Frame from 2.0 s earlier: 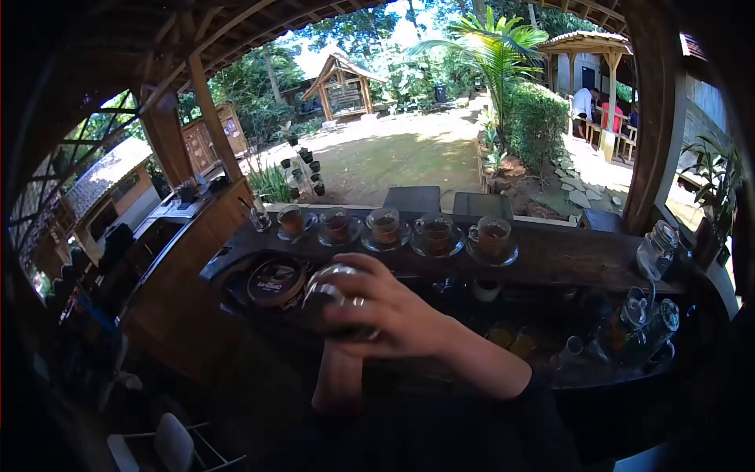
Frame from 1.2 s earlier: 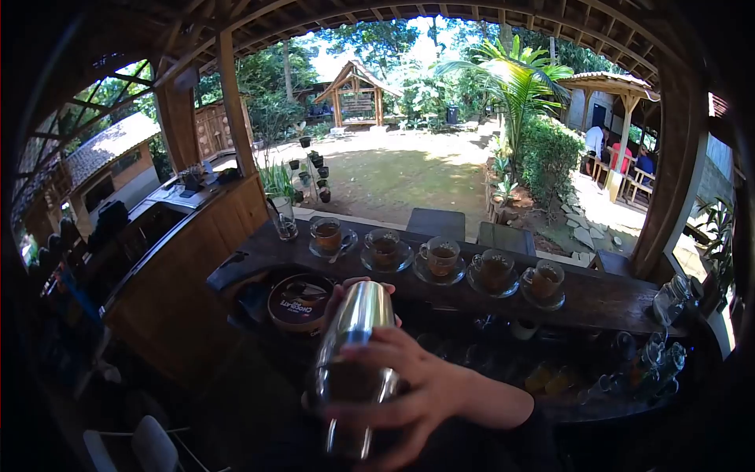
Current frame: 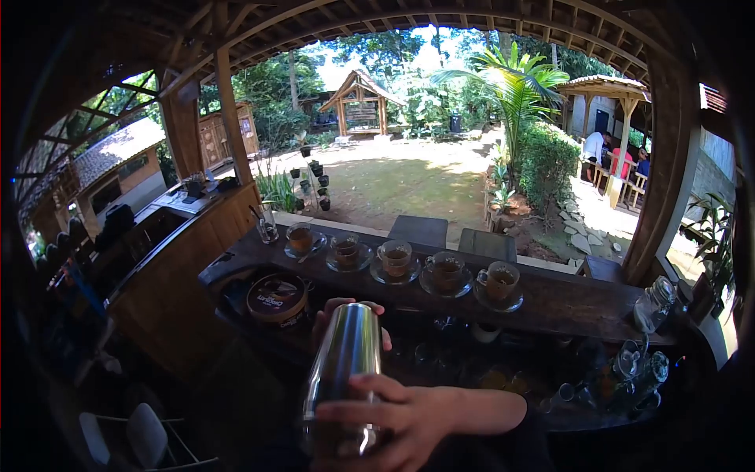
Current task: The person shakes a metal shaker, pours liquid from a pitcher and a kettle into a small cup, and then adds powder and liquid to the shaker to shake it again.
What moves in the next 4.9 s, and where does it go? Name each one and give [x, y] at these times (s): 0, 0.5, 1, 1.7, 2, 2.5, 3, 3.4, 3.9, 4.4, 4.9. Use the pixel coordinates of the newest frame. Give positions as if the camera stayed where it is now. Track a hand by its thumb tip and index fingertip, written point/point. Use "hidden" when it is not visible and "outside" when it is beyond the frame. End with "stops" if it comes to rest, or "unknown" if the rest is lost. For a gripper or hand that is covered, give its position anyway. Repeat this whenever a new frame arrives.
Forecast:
stainless steel cocktail shaker: [346, 381] [429, 439] [452, 424] [322, 365] [321, 304] [320, 312] [373, 368] [422, 376] [423, 409] [335, 382] [284, 326]
left hand: [320, 315]/[353, 308] [369, 360]/[410, 344] [404, 357]/[440, 344] [318, 296]/[350, 292] [307, 282]/[333, 276] [318, 291]/[352, 290] [345, 319]/[383, 313] [381, 345]/[417, 330] [380, 340]/[418, 328] [307, 297]/[343, 290] [289, 266]/[313, 251]
right hand: [362, 452]/[338, 454] outside outside [333, 428]/[307, 442] [311, 342]/[299, 320] [310, 359]/[293, 346] [376, 423]/[368, 424] [428, 436]/[433, 437] outside [350, 451]/[324, 470] [271, 383]/[229, 366]

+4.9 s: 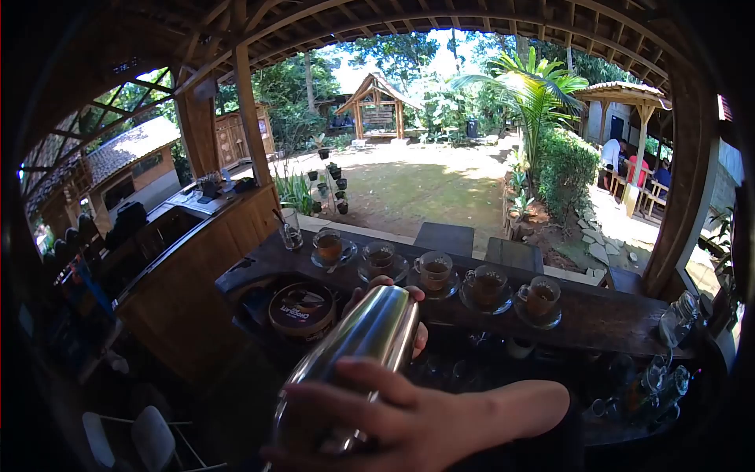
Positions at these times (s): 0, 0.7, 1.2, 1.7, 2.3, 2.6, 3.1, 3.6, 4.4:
stainless steel cocktail shaker: [350, 372] [410, 346] [482, 406] [526, 451] [415, 384] [394, 374] [421, 406] [480, 439] [418, 441]
left hand: [342, 290]/[377, 274] [397, 333]/[432, 299] [448, 377]/[443, 333] [498, 399]/[510, 353] [385, 324]/[420, 284] [348, 302]/[391, 278] [376, 308]/[416, 307] [432, 368]/[463, 358] [369, 358]/[405, 347]
right hand: [339, 442]/[295, 439] [405, 437]/[352, 446] outside outside outside [413, 434]/[380, 456] outside outside outside

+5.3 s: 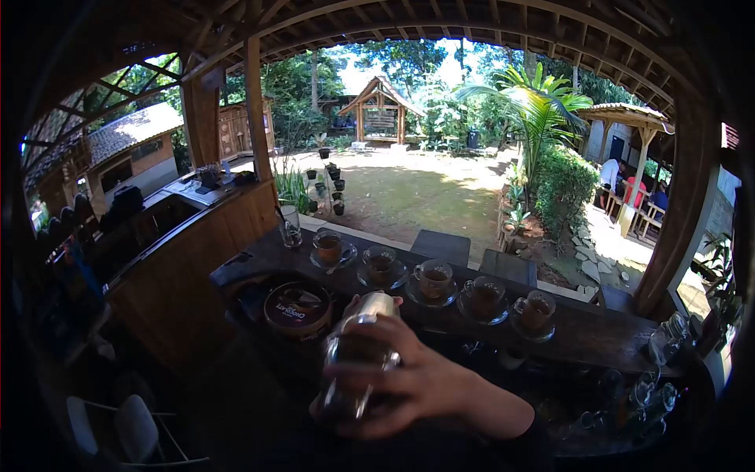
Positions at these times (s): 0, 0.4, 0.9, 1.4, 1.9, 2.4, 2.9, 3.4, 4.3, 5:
stainless steel cocktail shaker: [362, 352] [418, 398] [496, 431] [497, 441] [424, 416] [359, 389] [376, 390] [457, 442] outside [386, 337]
left hand: [349, 301]/[376, 294] [374, 329]/[415, 325] [447, 395]/[489, 386] [459, 396]/[502, 390] [401, 354]/[434, 343] [355, 300]/[388, 303] [366, 304]/[397, 308] [418, 342]/[458, 343] [465, 382]/[494, 385] [380, 328]/[385, 308]
right hand: [366, 413]/[343, 398] [428, 458]/outside outside outside outside [373, 444]/[346, 457] [383, 471]/outside outside outside [375, 386]/[385, 348]

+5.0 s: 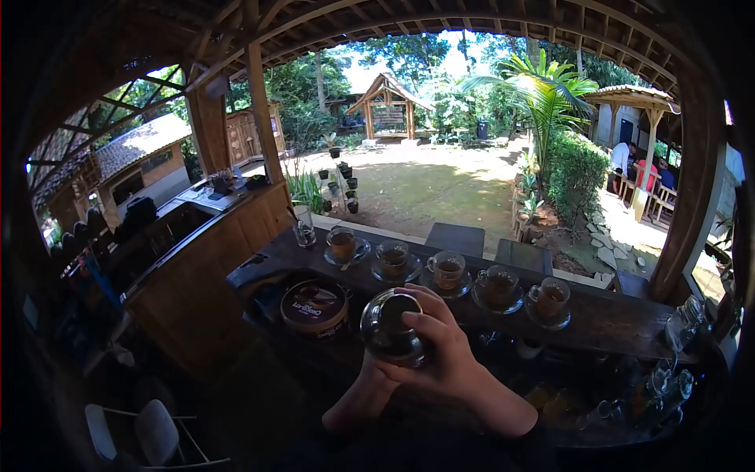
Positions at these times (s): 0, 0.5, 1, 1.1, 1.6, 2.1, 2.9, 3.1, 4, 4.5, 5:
stainless steel cocktail shaker: [395, 327] [346, 339] [341, 360] [347, 382] [468, 439] [530, 461] [424, 427] [372, 353] [318, 341] [348, 378] [486, 439]
left hand: [391, 319]/[395, 298] [342, 296]/[372, 297] [339, 299]/[368, 298] [332, 307]/[373, 307] [422, 345]/[472, 340] [483, 392]/[524, 387] [386, 345]/[430, 344] [355, 326]/[386, 319] [330, 279]/[358, 282] [340, 307]/[373, 300] [457, 346]/[498, 341]
right hand: [384, 375]/[391, 335] [333, 388]/[316, 371] [342, 410]/[320, 417] [357, 439]/[327, 461] outside outside outside [367, 405]/[354, 394] [306, 390]/[279, 380] [361, 445]/[330, 458] outside

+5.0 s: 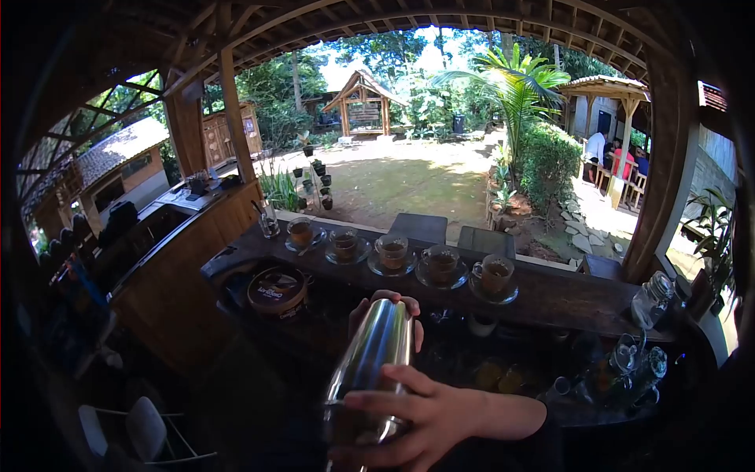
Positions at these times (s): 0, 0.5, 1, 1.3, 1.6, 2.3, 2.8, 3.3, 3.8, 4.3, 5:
stainless steel cocktail shaker: [373, 378] [462, 401] [420, 356] [346, 346] [305, 318] [289, 268] [280, 286] [444, 313] [639, 399] [660, 423] [664, 420]
left hand: [361, 300]/[393, 294] [437, 338]/[471, 330] [404, 323]/[433, 310] [345, 289]/[376, 278] [319, 274]/[342, 266] [300, 260]/[317, 259] [297, 262]/[313, 258] [403, 288]/[429, 287] [598, 326]/[611, 334] [640, 339]/[648, 345] [648, 334]/[660, 341]
right hand: [376, 453]/[351, 464] [466, 461]/outside [422, 407]/[421, 400] [345, 398]/[317, 412] [295, 357]/[263, 352] [270, 293]/[254, 261] [265, 316]/[238, 298] [413, 351]/[466, 295] [590, 441]/[676, 437] unknown

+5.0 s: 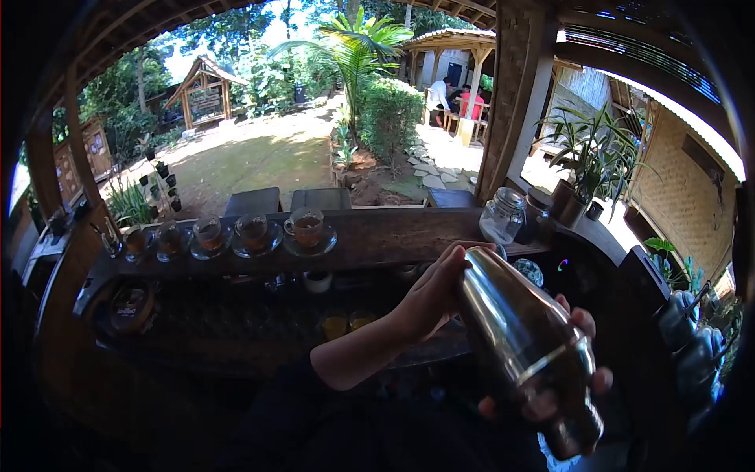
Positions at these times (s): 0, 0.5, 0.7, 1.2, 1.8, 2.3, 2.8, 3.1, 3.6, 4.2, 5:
stainless steel cocktail shaker: [527, 342] [427, 350] [369, 279] [232, 279] [160, 292] [194, 298] [273, 311] [343, 333] [462, 356] [493, 289] [452, 281]
left hand: [454, 245]/[489, 250] [381, 237]/[429, 249] [334, 239]/[372, 259] [236, 232]/[272, 243] [179, 215]/[212, 221] [203, 224]/[241, 230] [270, 225]/[312, 238] [330, 229]/[374, 243] [420, 257]/[451, 256] [431, 251]/[447, 259] [393, 242]/[413, 260]
right hand: [533, 437]/[623, 345] [486, 453]/[488, 339] [323, 317]/[408, 305] [185, 303]/[169, 290] [143, 363]/[127, 340] [162, 355]/[178, 319] [228, 339]/[256, 331] [301, 377]/[356, 408] [457, 426]/[524, 408] [469, 340]/[569, 319] [427, 324]/[520, 293]

